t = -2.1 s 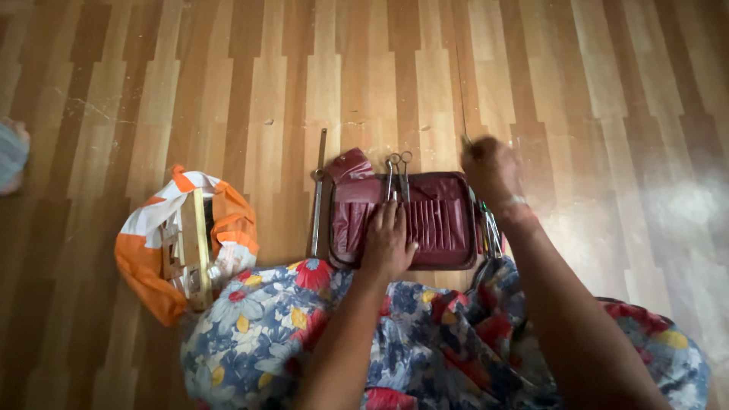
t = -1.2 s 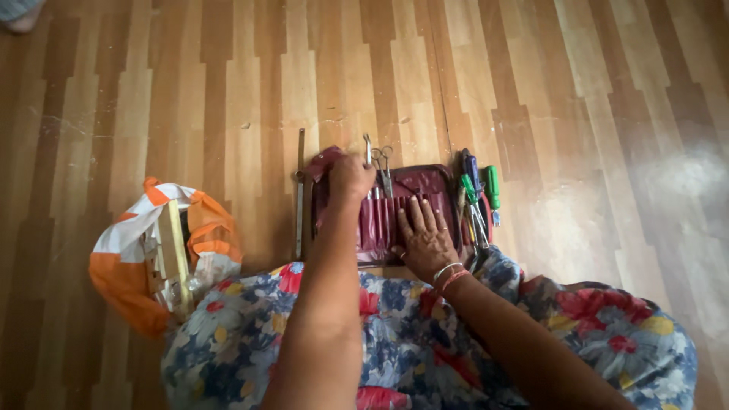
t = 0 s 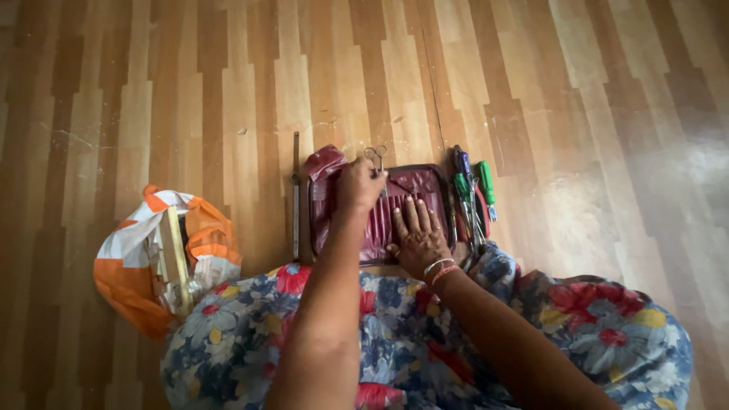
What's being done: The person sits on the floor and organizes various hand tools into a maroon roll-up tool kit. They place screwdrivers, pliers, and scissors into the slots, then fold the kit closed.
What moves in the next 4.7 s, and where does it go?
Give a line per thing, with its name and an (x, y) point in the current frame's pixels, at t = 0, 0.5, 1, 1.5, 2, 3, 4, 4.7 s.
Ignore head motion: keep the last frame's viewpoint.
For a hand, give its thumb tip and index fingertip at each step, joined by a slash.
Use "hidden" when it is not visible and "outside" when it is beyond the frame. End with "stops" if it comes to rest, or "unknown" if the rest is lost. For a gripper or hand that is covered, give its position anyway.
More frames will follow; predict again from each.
metal scissors: (379, 170) (376, 164) (374, 140) (477, 165) (498, 194) stops
short flat silver metal tool: hidden hidden (373, 192) (373, 192) (373, 192) (369, 169) (521, 200) (521, 200)
left hand: (387, 173)/(376, 170) (380, 173)/(367, 159) (375, 135)/(368, 141) (481, 160)/(471, 166) (455, 168)/(441, 173) (362, 141)/(356, 153) (482, 170)/(467, 172) (357, 228)/(320, 184)

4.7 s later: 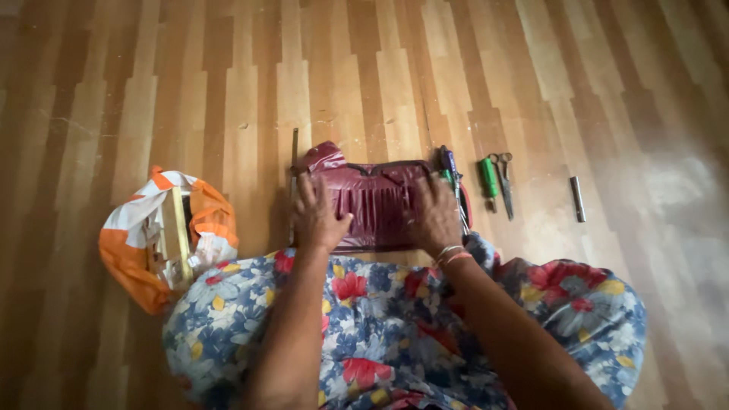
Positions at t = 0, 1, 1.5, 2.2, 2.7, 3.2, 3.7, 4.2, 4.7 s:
metal scissors: (503, 180) (503, 180) (500, 165) (469, 175) stops
short flat silver metal tool: (578, 198) (523, 166) hidden hidden hidden hidden hidden hidden hidden
green-handled tool with a wide metal tip: (489, 182) (489, 182) (489, 182) (489, 182) (533, 176) (467, 180) (472, 182) (486, 183) (483, 188)
left hand: (351, 216)/(317, 174) (342, 214)/(309, 175) (342, 213)/(308, 178) (386, 234)/(367, 191) (391, 245)/(377, 204) stops
right hand: (411, 205)/(425, 176) (523, 178)/(527, 184) (483, 178)/(489, 176) (397, 227)/(405, 190) (518, 174)/(537, 177) (467, 189)/(470, 192) (481, 186)/(482, 183) (492, 188)/(494, 184) (496, 162)/(499, 157)

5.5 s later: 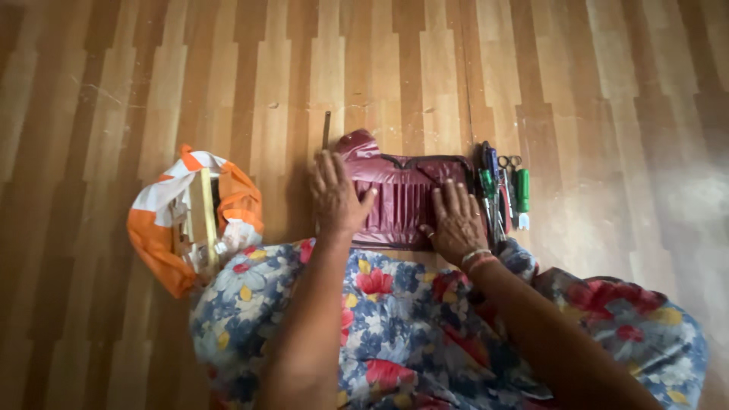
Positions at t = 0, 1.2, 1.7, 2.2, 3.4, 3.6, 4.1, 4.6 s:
maroon electrician tool kit case: (401, 202) (416, 205) (415, 204) (414, 205) (414, 205) (416, 204) (424, 202) (409, 200)
left hand: (372, 189)/(333, 153) (413, 263)/(413, 215) (417, 264)/(399, 199) (411, 261)/(400, 198) (406, 252)/(397, 195) (415, 249)/(385, 193) (403, 181)/(394, 172) (367, 188)/(362, 181)
right hand: (422, 223)/(439, 185) (403, 212)/(415, 180) (403, 198)/(426, 171) (407, 192)/(418, 161) (416, 251)/(437, 217) (425, 227)/(447, 195) (397, 233)/(409, 197) (477, 217)/(473, 212)

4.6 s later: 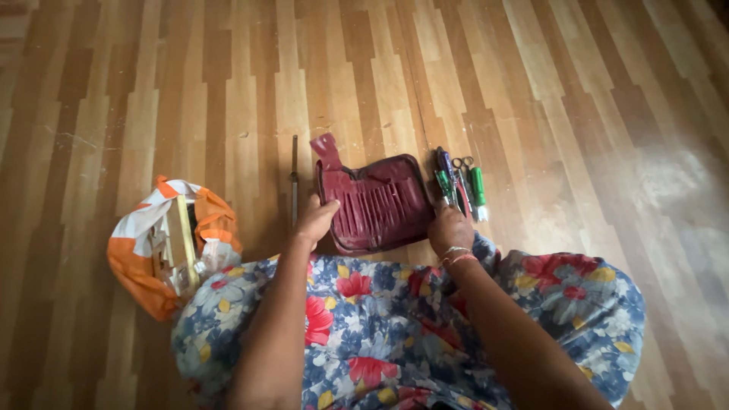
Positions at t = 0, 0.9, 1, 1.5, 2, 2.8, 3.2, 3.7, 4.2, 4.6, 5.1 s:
maroon electrician tool kit case: (376, 205) (360, 207) (359, 206) (360, 208) (360, 208) (363, 213) (364, 208) (370, 205) stops
cream electrical switchboard: (182, 243) (182, 243) (182, 243) (182, 243) (182, 243) (182, 243) (182, 243) (182, 243) (182, 243) (161, 238) (141, 260)
left hand: (337, 199)/(333, 194) (311, 201)/(296, 200) (311, 200)/(297, 196) (395, 250)/(394, 206) (385, 259)/(385, 217) (340, 222)/(312, 188) (340, 227)/(309, 192) (342, 220)/(308, 185) (208, 241)/(190, 237) (169, 249)/(163, 243) (168, 263)/(143, 223)
right hand: (442, 215)/(438, 211) (433, 212)/(441, 209) (437, 202)/(446, 202) (467, 195)/(480, 173) (430, 219)/(428, 209) (422, 226)/(430, 215) (427, 223)/(436, 212) (425, 220)/(436, 206) (428, 217)/(434, 204) (432, 223)/(433, 211) (425, 227)/(430, 217)

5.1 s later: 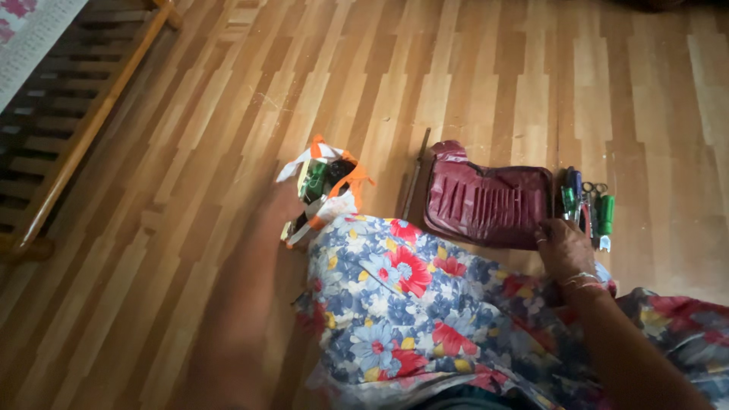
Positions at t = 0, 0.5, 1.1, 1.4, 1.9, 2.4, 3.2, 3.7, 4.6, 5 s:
orange and white cloth bag: (320, 189) (317, 188) (309, 182) (313, 190) (318, 189) (314, 191) (309, 207) (312, 205) (308, 209) (293, 210)
cream electrical switchboard: (304, 186) (310, 186) (312, 183) (287, 178) (199, 129) (444, 86) (622, 122) (688, 165) (698, 208) outside
left hand: (311, 200)/(301, 165) (291, 199)/(301, 177) (304, 213)/(304, 197) (283, 208)/(280, 193) (206, 170)/(196, 158) (364, 150)/(359, 137) (311, 220)/(308, 216) (308, 204)/(311, 198) (310, 229)/(311, 218) (296, 222)/(292, 220)
right hand: (537, 233)/(545, 225) (483, 219)/(485, 198) (327, 142)/(326, 144) (340, 146)/(336, 162) (339, 156)/(344, 137) (500, 117)/(495, 105) (628, 150)/(616, 144) (663, 194)/(666, 186) (654, 228)/(666, 230) (661, 226)/(670, 229)

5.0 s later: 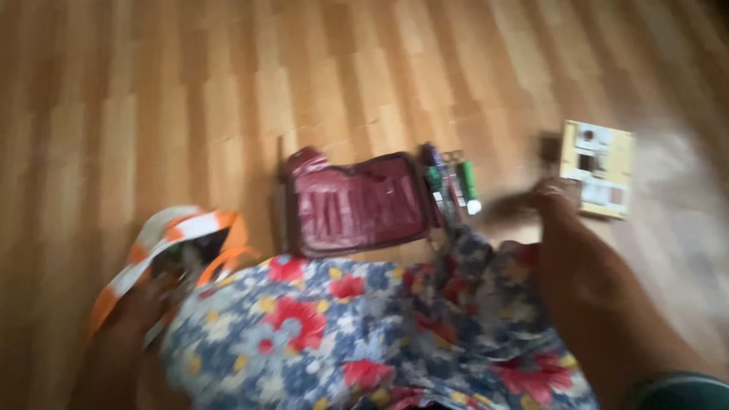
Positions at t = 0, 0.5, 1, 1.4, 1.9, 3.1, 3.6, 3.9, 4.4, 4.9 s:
orange and white cloth bag: (171, 268) (202, 239) (210, 232) (214, 235) (194, 242) (187, 238) (207, 230) (197, 239) (169, 250) (169, 250)
left hand: (180, 279)/(176, 277) (182, 239)/(178, 233) (199, 243)/(182, 228) (199, 238)/(186, 235) (172, 237)/(175, 244) (219, 242)/(206, 220) (198, 222)/(194, 215) (152, 216)/(153, 211) (201, 242)/(194, 228) (383, 217)/(369, 170)
right hand: (537, 180)/(545, 180) (486, 172)/(494, 164) (392, 227)/(379, 204) (363, 251)/(356, 228) (391, 242)/(384, 228) (404, 240)/(396, 222) (404, 240)/(394, 224) (413, 236)/(406, 217) (443, 186)/(447, 155) (418, 190)/(432, 152)

